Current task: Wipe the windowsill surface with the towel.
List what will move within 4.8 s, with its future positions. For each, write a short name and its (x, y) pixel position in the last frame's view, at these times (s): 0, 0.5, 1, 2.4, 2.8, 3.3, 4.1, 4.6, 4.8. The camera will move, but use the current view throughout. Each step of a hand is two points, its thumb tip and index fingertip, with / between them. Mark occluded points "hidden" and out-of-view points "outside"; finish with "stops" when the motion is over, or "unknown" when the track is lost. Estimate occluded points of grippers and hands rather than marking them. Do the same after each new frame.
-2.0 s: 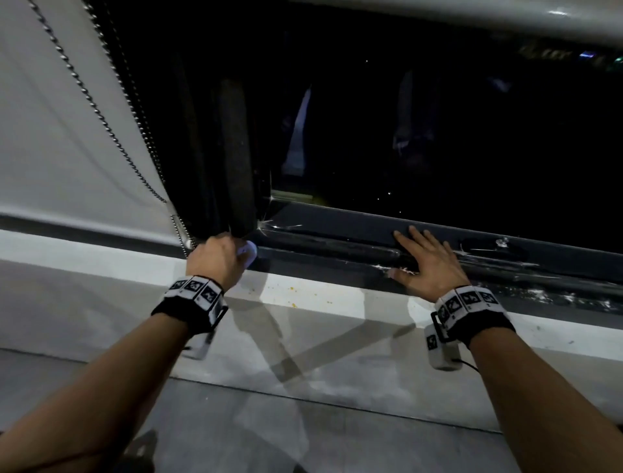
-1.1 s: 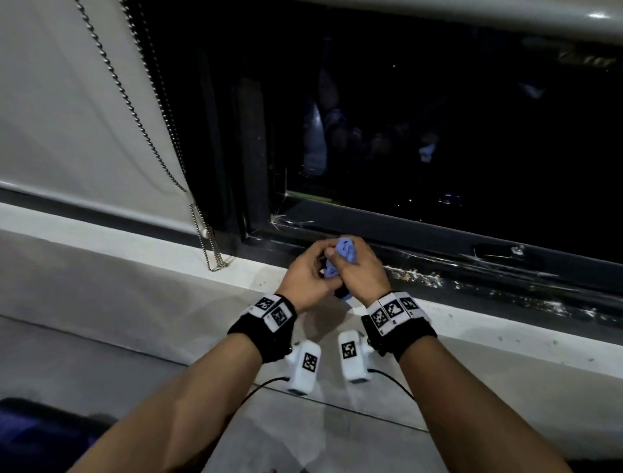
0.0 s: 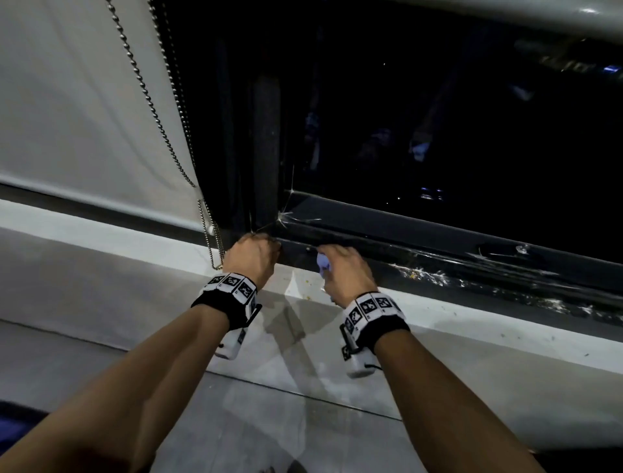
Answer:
blue towel: (323, 261) (292, 258) (337, 264) (316, 260) (295, 250) (296, 240) (330, 246) (340, 252) (344, 264)
left hand: (275, 253)/(278, 251) (244, 261)/(265, 245) (253, 258)/(262, 247) (304, 241)/(313, 242) (293, 235)/(290, 222) (291, 225)/(289, 209) (307, 229)/(322, 231) (337, 231)/(323, 241) (333, 236)/(319, 244)
right hand: (332, 274)/(323, 271) (312, 272)/(287, 261) (357, 282)/(335, 264) (308, 263)/(312, 246) (312, 272)/(310, 250) (309, 264)/(309, 249) (340, 240)/(345, 240) (340, 241)/(342, 221) (367, 225)/(360, 230)

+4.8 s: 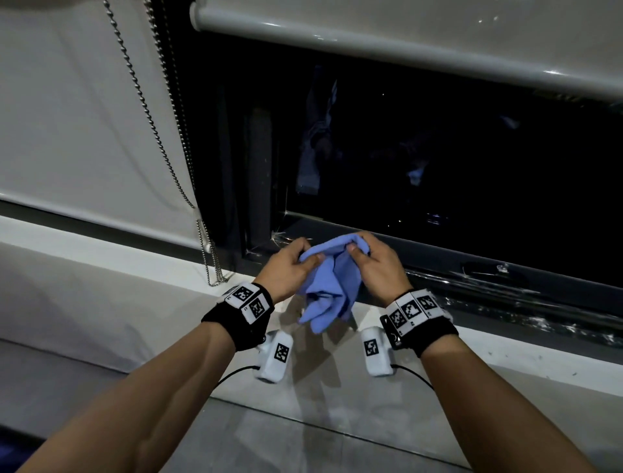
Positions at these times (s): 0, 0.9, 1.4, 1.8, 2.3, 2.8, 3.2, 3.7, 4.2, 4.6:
blue towel: (331, 280) (332, 277) (365, 260) (364, 258) (357, 261) (320, 264) (316, 273) (301, 262) (319, 274) (342, 274)
left hand: (320, 254)/(307, 261) (307, 237)/(306, 244) (322, 252)/(334, 224) (303, 247)/(327, 244) (324, 258)/(325, 228) (321, 248)/(332, 259) (317, 257)/(314, 254) (292, 268)/(296, 257) (307, 286)/(318, 264) (351, 295)/(351, 276)
right hand: (352, 244)/(346, 249) (343, 254)/(350, 237) (392, 254)/(392, 245) (400, 250)/(398, 248) (395, 251)/(383, 250) (334, 285)/(321, 263) (319, 266)/(326, 258) (403, 269)/(397, 257) (410, 290)/(410, 265) (420, 286)/(418, 266)

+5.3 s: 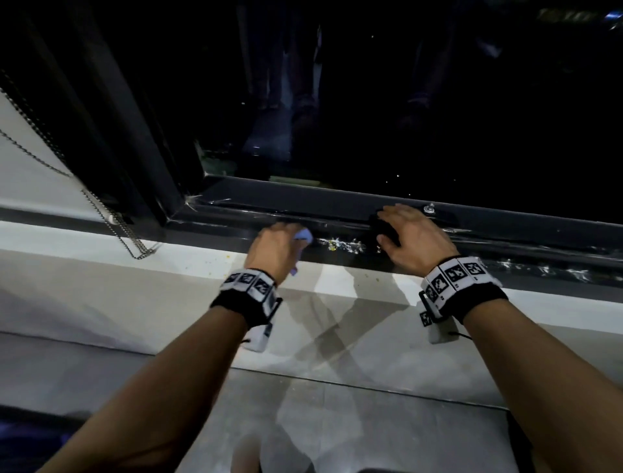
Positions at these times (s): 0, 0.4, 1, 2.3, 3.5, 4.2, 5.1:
blue towel: (303, 238) (346, 252) (360, 251) (361, 250) (360, 252) (237, 233) (279, 247)
left hand: (309, 242)/(316, 245) (342, 256)/(350, 254) (356, 262)/(367, 259) (356, 260)/(370, 253) (351, 259)/(363, 256) (235, 241)/(247, 236) (264, 254)/(281, 252)
right hand: (377, 236)/(378, 210) (383, 246)/(379, 216) (426, 230)/(452, 208) (432, 239)/(451, 207) (443, 243)/(452, 209) (364, 215)/(377, 183) (308, 232)/(310, 200)

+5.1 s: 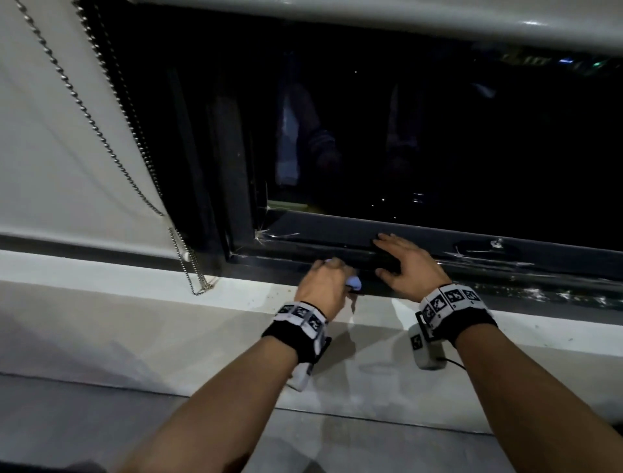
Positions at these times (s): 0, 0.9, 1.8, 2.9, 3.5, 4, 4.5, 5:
blue towel: (351, 283) (414, 281) (488, 292) (506, 289) (516, 292) (534, 313) (456, 278) (437, 276)
left hand: (337, 290)/(353, 287) (414, 292)/(423, 282) (486, 296)/(497, 290) (501, 295)/(507, 288) (510, 296)/(523, 292) (537, 311)/(522, 303) (424, 292)/(425, 281) (393, 293)/(392, 285)
right hand: (380, 267)/(379, 235) (529, 264)/(540, 243) (534, 281)/(541, 256) (539, 293)/(542, 256) (575, 305)/(567, 259) (560, 294)/(533, 284) (460, 287)/(465, 263) (421, 295)/(429, 281)

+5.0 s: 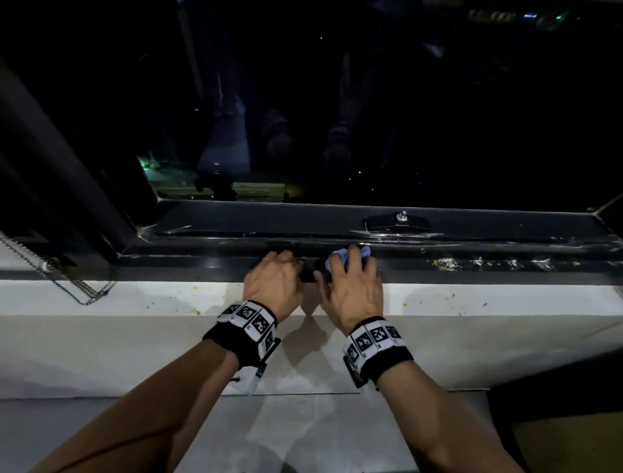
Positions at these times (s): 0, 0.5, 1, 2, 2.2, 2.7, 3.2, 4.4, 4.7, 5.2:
blue towel: (346, 257) (360, 260) (375, 264) (471, 259) (460, 259) (460, 275) (364, 269) (379, 274) (308, 261) (392, 264)
left hand: (297, 279)/(300, 271) (289, 284)/(299, 270) (314, 279)/(318, 276) (375, 267)/(380, 264) (377, 265)/(382, 264) (433, 263)/(431, 257) (369, 263)/(357, 256) (380, 278)/(380, 271) (312, 267)/(316, 271) (399, 271)/(396, 264)
right hand: (330, 278)/(338, 262) (361, 262)/(372, 252) (373, 264)/(378, 260) (464, 276)/(455, 268) (463, 274)/(455, 267) (465, 256)/(470, 254) (493, 254)/(471, 248) (455, 251)/(454, 232) (440, 263)/(445, 232) (490, 257)/(493, 233)

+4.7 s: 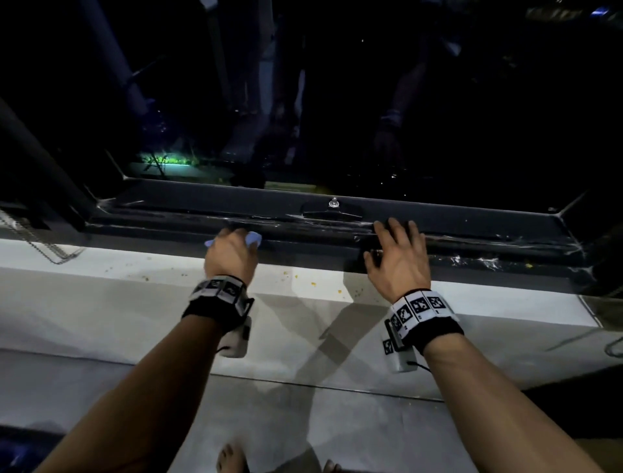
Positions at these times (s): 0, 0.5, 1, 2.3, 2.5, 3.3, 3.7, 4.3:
blue towel: (245, 240) (324, 249) (370, 256) (356, 252) (391, 253) (408, 260) (379, 254) (441, 257)
left hand: (248, 246)/(253, 250) (329, 256)/(329, 250) (368, 268)/(377, 262) (353, 259)/(355, 257) (388, 265)/(393, 266) (398, 267)/(402, 263) (377, 271)/(381, 263) (433, 271)/(445, 277)
right hand: (369, 251)/(380, 222) (420, 249)/(429, 226) (423, 257)/(429, 226) (454, 269)/(464, 230) (451, 268)/(464, 229) (454, 264)/(459, 232) (432, 253)/(440, 226) (485, 266)/(495, 233)

